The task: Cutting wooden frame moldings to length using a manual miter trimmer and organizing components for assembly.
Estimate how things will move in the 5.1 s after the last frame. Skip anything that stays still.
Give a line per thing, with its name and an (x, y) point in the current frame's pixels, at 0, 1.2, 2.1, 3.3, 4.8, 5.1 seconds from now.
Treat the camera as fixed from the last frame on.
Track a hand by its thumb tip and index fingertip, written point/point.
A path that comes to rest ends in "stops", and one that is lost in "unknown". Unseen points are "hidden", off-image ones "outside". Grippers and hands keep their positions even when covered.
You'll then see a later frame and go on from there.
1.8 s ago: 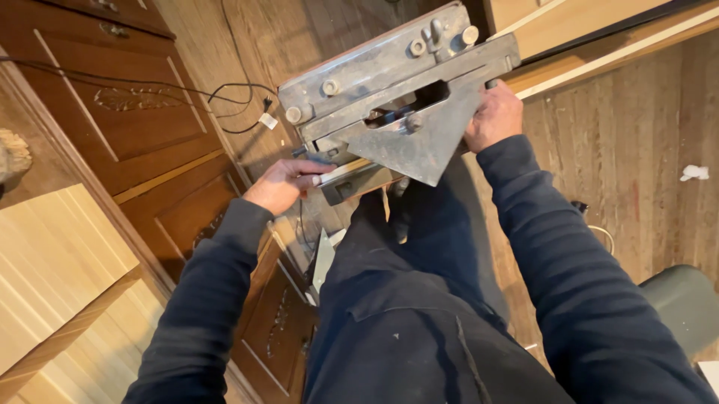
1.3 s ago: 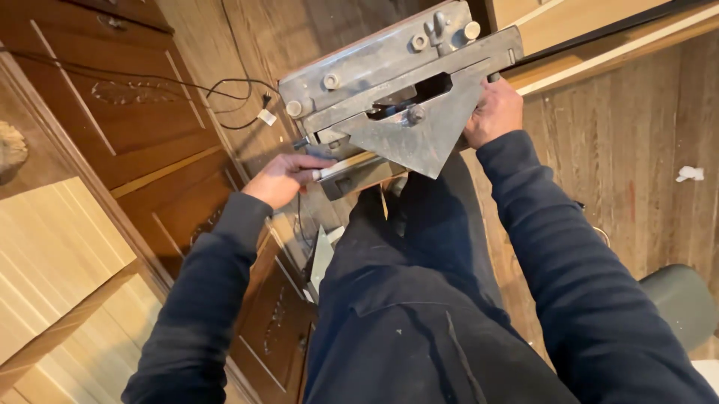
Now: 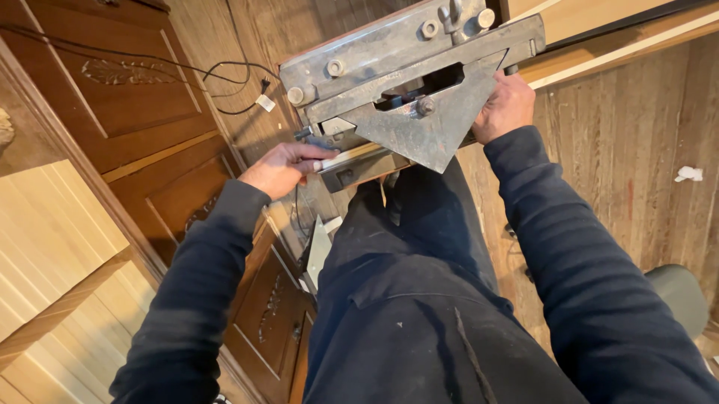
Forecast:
long wooden molding strip: (607, 58) (607, 58) (603, 55) outside hidden (474, 145)
bunch of short wooden moldings: (348, 156) (351, 154) (287, 204) (330, 308) (327, 336) (391, 317)
left hand: (315, 166)/(336, 157) (315, 167)/(336, 156) (290, 223)/(291, 204) (344, 323)/(334, 307) (327, 351)/(328, 332) (391, 336)/(395, 317)
right hand: (462, 91)/(466, 85) (470, 85)/(479, 96) (485, 80)/(488, 76) (484, 84)/(492, 90) unknown

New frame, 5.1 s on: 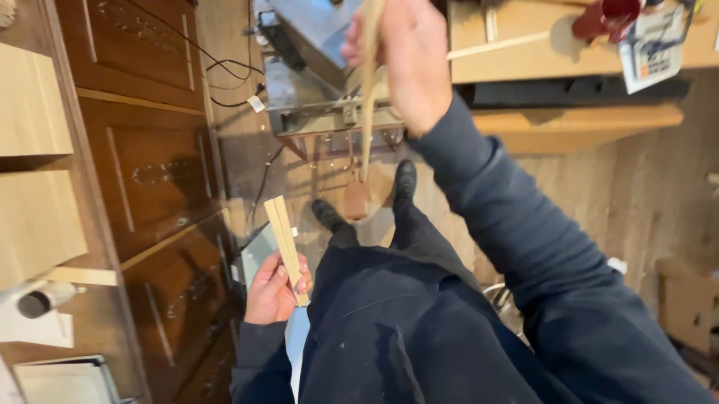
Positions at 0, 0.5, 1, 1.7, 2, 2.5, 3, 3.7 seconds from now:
long wooden molding strip: (368, 73) (336, 61) stops
bunch of short wooden moldings: (288, 251) (348, 232) (399, 209) (465, 223) (451, 242) (478, 239) (561, 263) (379, 259)
short wooden molding piece: hidden hidden hidden hidden hidden outside (602, 273) hidden
left hand: (282, 269)/(291, 253) (351, 249)/(362, 238) (407, 230)/(408, 210) (467, 238)/(473, 226) (454, 258)/(460, 247) (481, 258)/(486, 244) (565, 281)/(566, 266) (436, 241)/(432, 232)
right hand: (392, 2)/(366, 26) (482, 39)/(482, 25) (480, 59)/(475, 53) (565, 257)/(592, 223) outside outside (622, 253)/(613, 247) (521, 232)/(517, 236)

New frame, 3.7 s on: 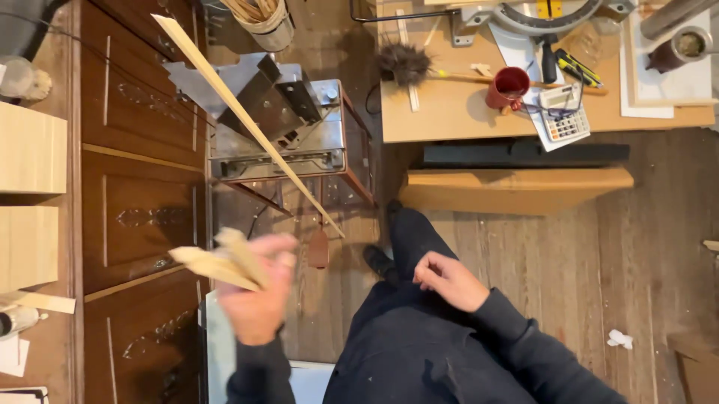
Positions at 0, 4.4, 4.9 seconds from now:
metal corner clamp with wooden blocks: hidden (569, 369) outside
right hand: (419, 269)/(419, 275) (593, 355)/(561, 323) outside

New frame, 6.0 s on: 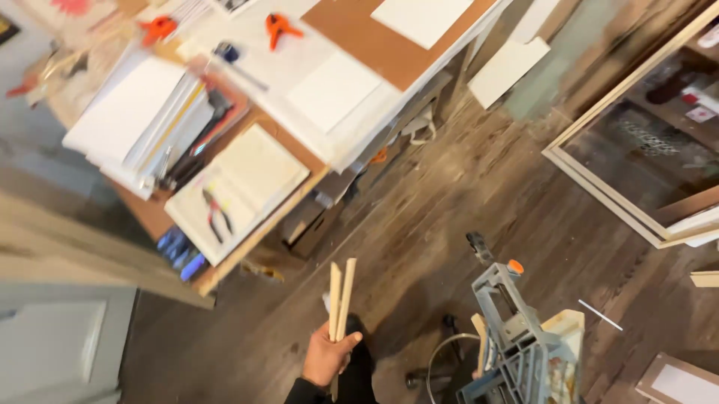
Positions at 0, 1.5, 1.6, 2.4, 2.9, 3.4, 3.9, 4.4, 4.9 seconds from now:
bunch of short wooden moldings: (339, 314) outside outside outside outside (366, 2) outside outside outside
metal corner clamp with wooden blocks: (522, 342) (547, 46) (549, 33) outside outside outside outside stops
black pencil with red cap: hidden outside outside outside outside outside stops
left hand: (359, 335)/(349, 335) outside outside outside (394, 6)/(388, 6) (377, 27)/(372, 32) (399, 17)/(394, 24) (378, 9)/(375, 9) (381, 16)/(376, 18)
right hand: (454, 253)/(425, 259) (575, 28)/(558, 38) (578, 17)/(561, 27) outside outside outside outside (472, 10)/(466, 13) (471, 16)/(465, 18)

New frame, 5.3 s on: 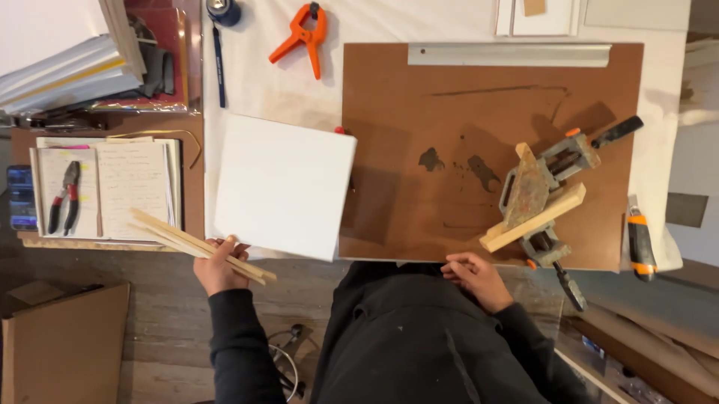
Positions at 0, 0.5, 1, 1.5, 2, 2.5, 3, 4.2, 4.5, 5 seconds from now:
bunch of short wooden moldings: (202, 247) (209, 249) (362, 151) (372, 134) (292, 99) (374, 110) (367, 108) stops
black pencil with red cap: (340, 132) (340, 132) (345, 144) (318, 126) (295, 109) (274, 95) stops
square white board: (283, 187) (277, 190) (277, 190) (277, 190) (277, 190) (277, 190) (277, 190) (324, 215) (321, 206) (286, 221)
rectangular white board: hidden hidden hidden hidden hidden hidden hidden (382, 229) (456, 173) (380, 221)
left hand: (235, 239)/(223, 243) (234, 246)/(223, 251) (358, 171)/(344, 170) (354, 155)/(349, 150) (268, 103)/(275, 100) (358, 124)/(345, 104) (236, 196)/(221, 193) (275, 244)/(270, 222) (277, 237)/(271, 219) (282, 256)/(292, 241)
right hand: (460, 264)/(451, 258) (469, 277)/(466, 280) (499, 275)/(500, 280) (497, 280)/(496, 280) (519, 284)/(521, 284) (533, 261)/(538, 260) (383, 244)/(386, 224) (386, 206)/(380, 210) (509, 200)/(506, 198) (449, 236)/(446, 234)

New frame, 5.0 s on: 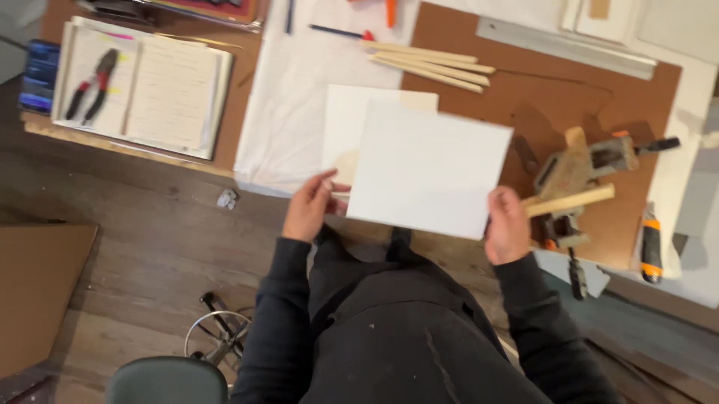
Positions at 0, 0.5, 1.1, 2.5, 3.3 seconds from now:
short wooden molding piece: hidden hidden hidden (440, 153) (388, 174)
rectangular white board: (429, 171) (306, 197) (335, 170) (352, 82) (349, 70)
left hand: (326, 187)/(335, 176) (243, 215)/(249, 201) (275, 185)/(281, 174) (291, 128)/(292, 120) (320, 162)/(325, 145)
right hand: (497, 194)/(494, 191) (364, 206)/(359, 203) (413, 169)/(419, 162) (458, 146)/(451, 130) (396, 66)/(397, 62)

